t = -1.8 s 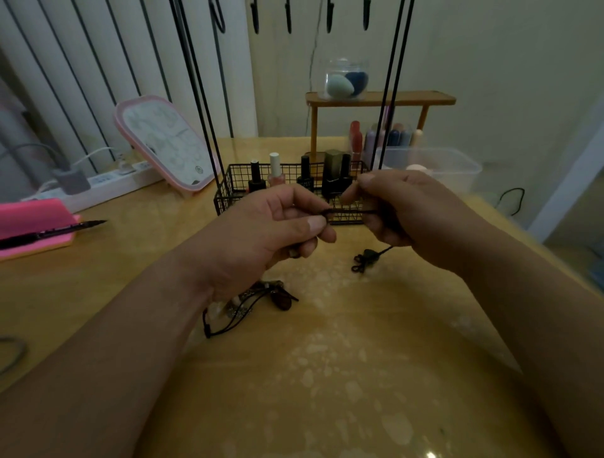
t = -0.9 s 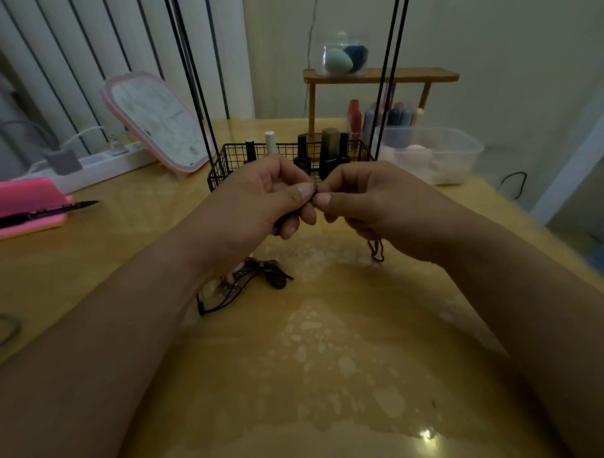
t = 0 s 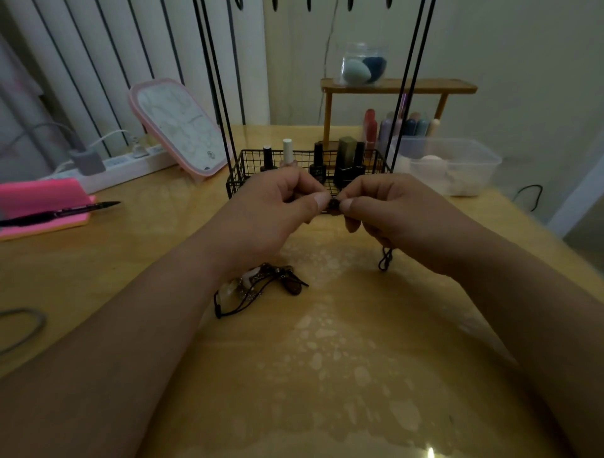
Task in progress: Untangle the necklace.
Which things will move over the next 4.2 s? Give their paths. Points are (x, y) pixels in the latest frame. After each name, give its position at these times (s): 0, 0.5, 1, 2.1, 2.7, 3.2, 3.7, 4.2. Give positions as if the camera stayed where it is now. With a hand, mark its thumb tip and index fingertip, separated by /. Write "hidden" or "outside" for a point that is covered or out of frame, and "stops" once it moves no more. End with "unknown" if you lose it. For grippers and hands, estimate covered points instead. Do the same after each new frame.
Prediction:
black cord necklace with dark guitar pendant: (385, 253) (332, 214) (335, 216) (333, 197) (339, 193) (353, 199) (348, 238) (335, 237)
left hand: (324, 200)/(327, 204) (308, 182)/(318, 190) (325, 204)/(323, 205) (287, 167)/(292, 164) (286, 149)/(294, 178) (330, 205)/(336, 211) (320, 183)/(325, 203) (325, 194)/(316, 209)
right hand: (342, 203)/(335, 212) (348, 189)/(344, 194) (339, 202)/(338, 208) (343, 199)/(340, 208) (358, 177)/(349, 189) (366, 168)/(358, 178) (354, 179)/(346, 177) (344, 190)/(338, 200)

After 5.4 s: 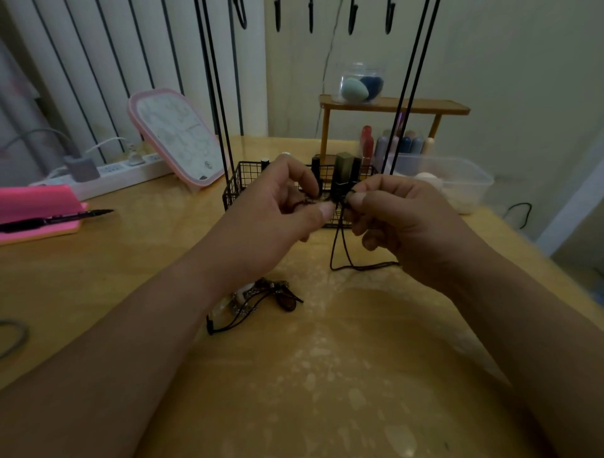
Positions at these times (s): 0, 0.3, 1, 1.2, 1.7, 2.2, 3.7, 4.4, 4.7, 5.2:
black cord necklace with dark guitar pendant: (342, 247) (338, 251) (361, 214) (369, 210) (336, 232) (337, 225) (358, 255) (331, 269) (314, 253) (311, 258)
left hand: (328, 206)/(318, 195) (327, 206)/(328, 213) (307, 184)/(316, 219) (303, 182)/(306, 215) (279, 152)/(288, 182) (305, 207)/(317, 194) (344, 222)/(346, 231) (296, 194)/(289, 204) (296, 196)/(260, 213) (275, 186)/(247, 209)
right hand: (353, 203)/(350, 206) (344, 211)/(338, 212) (391, 181)/(386, 177) (399, 171)/(385, 169) (349, 219)/(334, 220) (353, 207)/(349, 196) (372, 202)/(343, 160) (398, 188)/(390, 189) (388, 181)/(395, 203) (407, 175)/(411, 200)

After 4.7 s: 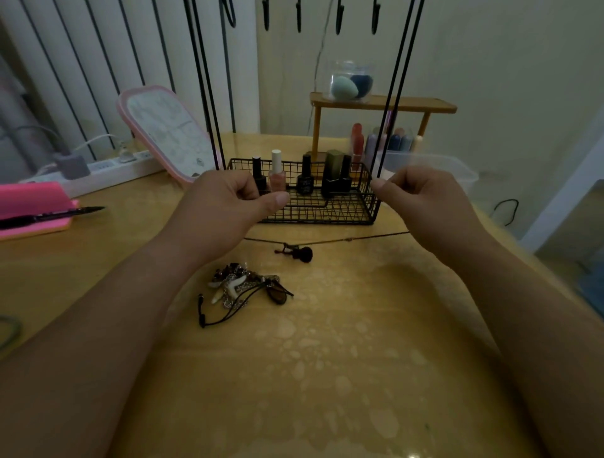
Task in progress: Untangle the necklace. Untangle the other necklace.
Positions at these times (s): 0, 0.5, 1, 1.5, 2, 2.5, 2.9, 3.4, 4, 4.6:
black cord necklace with dark guitar pendant: (302, 247) (300, 253) (297, 251) (284, 235) (284, 246) (281, 246) (391, 245) stops
silver chain necklace with brown oval pendant: (277, 294) (277, 294) (277, 294) (277, 294) (277, 294) (277, 294) (277, 294) (262, 300) (273, 303) (275, 304)
white starfish necklace on tan cord: (231, 286) (231, 286) (231, 286) (231, 286) (231, 286) (231, 286) (231, 286) (231, 297) (247, 298) (243, 299)
beaded black cord necklace with camera charm: (241, 297) (241, 297) (241, 297) (241, 297) (241, 297) (241, 297) (241, 297) (242, 256) (293, 249) (272, 249)
left hand: (285, 193)/(250, 210) (265, 183)/(238, 206) (227, 163)/(207, 170) (220, 185)/(225, 185) (218, 206)/(216, 213) (248, 206)/(246, 209) (249, 217)/(246, 225) (234, 218)/(250, 217) (281, 268)/(275, 264) (270, 254)/(280, 229)
right hand: (374, 178)/(381, 199) (393, 172)/(398, 197) (384, 195)/(378, 183) (394, 198)/(385, 201) (377, 221)/(380, 227) (350, 218)/(347, 214) (279, 265)/(276, 258) (258, 216)/(258, 235) (304, 212)/(295, 228) (281, 249)/(283, 256)

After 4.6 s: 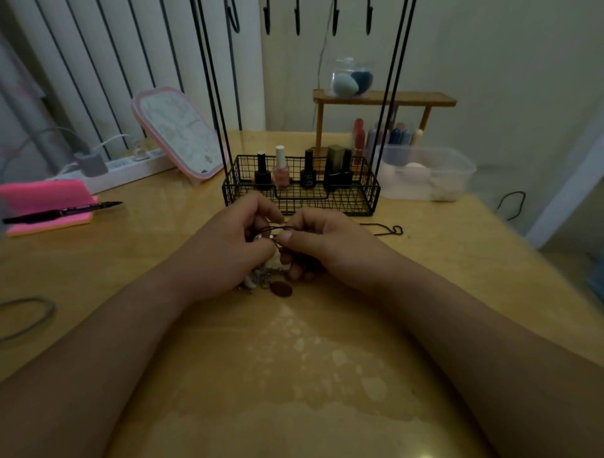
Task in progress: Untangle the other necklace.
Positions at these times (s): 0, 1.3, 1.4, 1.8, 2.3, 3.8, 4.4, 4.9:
silver chain necklace with brown oval pendant: (278, 287) (278, 287) (278, 288) (274, 283) (229, 286) (290, 275) (211, 279) (208, 266)
white starfish necklace on tan cord: (249, 281) (241, 283) (241, 284) (273, 290) (285, 270) (324, 277) (283, 275) (280, 247)
beaded black cord necklace with camera charm: (276, 236) (267, 242) (269, 235) (277, 220) (286, 215) (302, 273) (289, 264) (294, 267)
left hand: (273, 241)/(283, 218) (266, 221)/(265, 234) (259, 220)/(252, 230) (253, 220)/(272, 230) (261, 221)/(249, 230) (289, 269)/(290, 269) (253, 207)/(255, 211) (225, 180)/(224, 176)
right hand: (283, 236)/(286, 243) (276, 250)/(274, 244) (279, 246)/(278, 246) (315, 209)/(316, 223) (311, 197)/(324, 211) (290, 243)/(300, 253) (317, 249)/(302, 261) (314, 257)/(309, 268)

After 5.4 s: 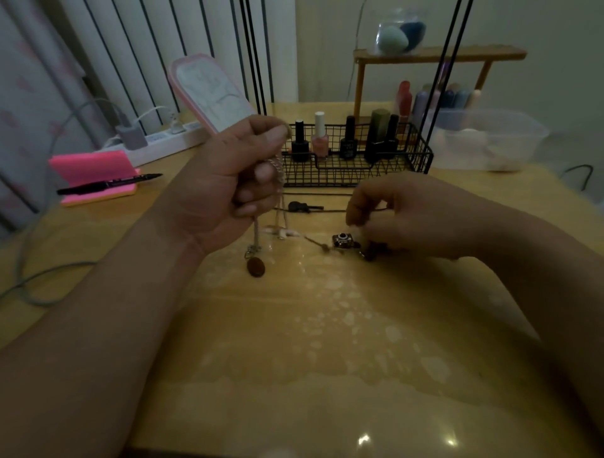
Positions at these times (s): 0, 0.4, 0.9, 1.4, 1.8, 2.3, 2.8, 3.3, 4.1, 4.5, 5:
silver chain necklace with brown oval pendant: (257, 236) (263, 238) (242, 224) (243, 225) (253, 247) (320, 222) (309, 227) (282, 236) (264, 239) (268, 243) (291, 213)
white starfish necklace on tan cord: (284, 233) (339, 275) (307, 175) (304, 200) (346, 163) (343, 173) (346, 181) (320, 180) (347, 163) (337, 273) (337, 273)
left hand: (280, 138)/(284, 138) (275, 134)/(281, 130) (219, 114)/(206, 135) (225, 117)/(213, 135) (297, 168)/(306, 175) (337, 188)/(346, 201) (330, 201)/(317, 216) (303, 165)/(303, 176) (282, 147)/(269, 154) (299, 155)/(295, 165) (303, 176)/(342, 153)
right hand: (358, 229)/(348, 223) (308, 247)/(298, 240) (356, 202)/(349, 221) (366, 226)/(343, 238) (382, 150)/(385, 170) (369, 174)/(389, 182) (349, 178)/(345, 179) (346, 181)/(336, 180) (368, 155)/(362, 164) (339, 210)/(333, 205) (350, 188)/(327, 195)

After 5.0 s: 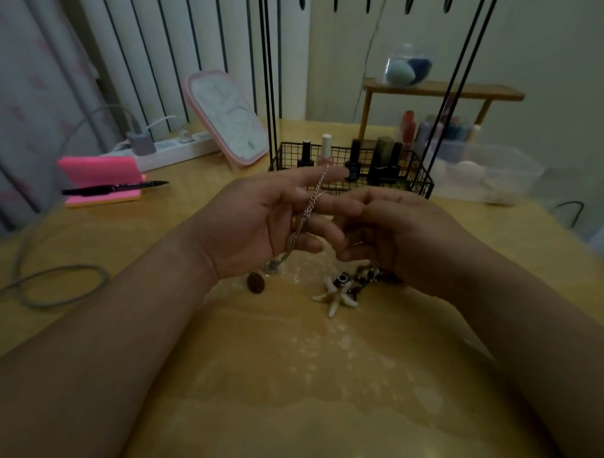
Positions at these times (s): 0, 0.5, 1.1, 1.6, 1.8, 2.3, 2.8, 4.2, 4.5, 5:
silver chain necklace with brown oval pendant: (295, 231) (318, 242) (342, 219) (333, 209) (331, 209) (344, 217) (315, 232) (327, 229) (337, 230) (317, 205)
left hand: (310, 198)/(348, 177) (331, 213)/(370, 193) (327, 212)/(331, 227) (313, 199)/(313, 209) (312, 196)/(310, 207) (338, 225)/(339, 233) (327, 196)/(333, 207) (329, 205)/(339, 214) (320, 186)/(329, 193) (306, 183)/(305, 187)
right hand: (354, 211)/(331, 216) (343, 210)/(322, 201) (391, 183)/(386, 174) (358, 224)/(345, 214) (351, 226)/(345, 230) (351, 214)/(360, 238) (358, 188)/(352, 201) (351, 199)/(339, 204) (347, 187)/(321, 210) (331, 211)/(326, 216)

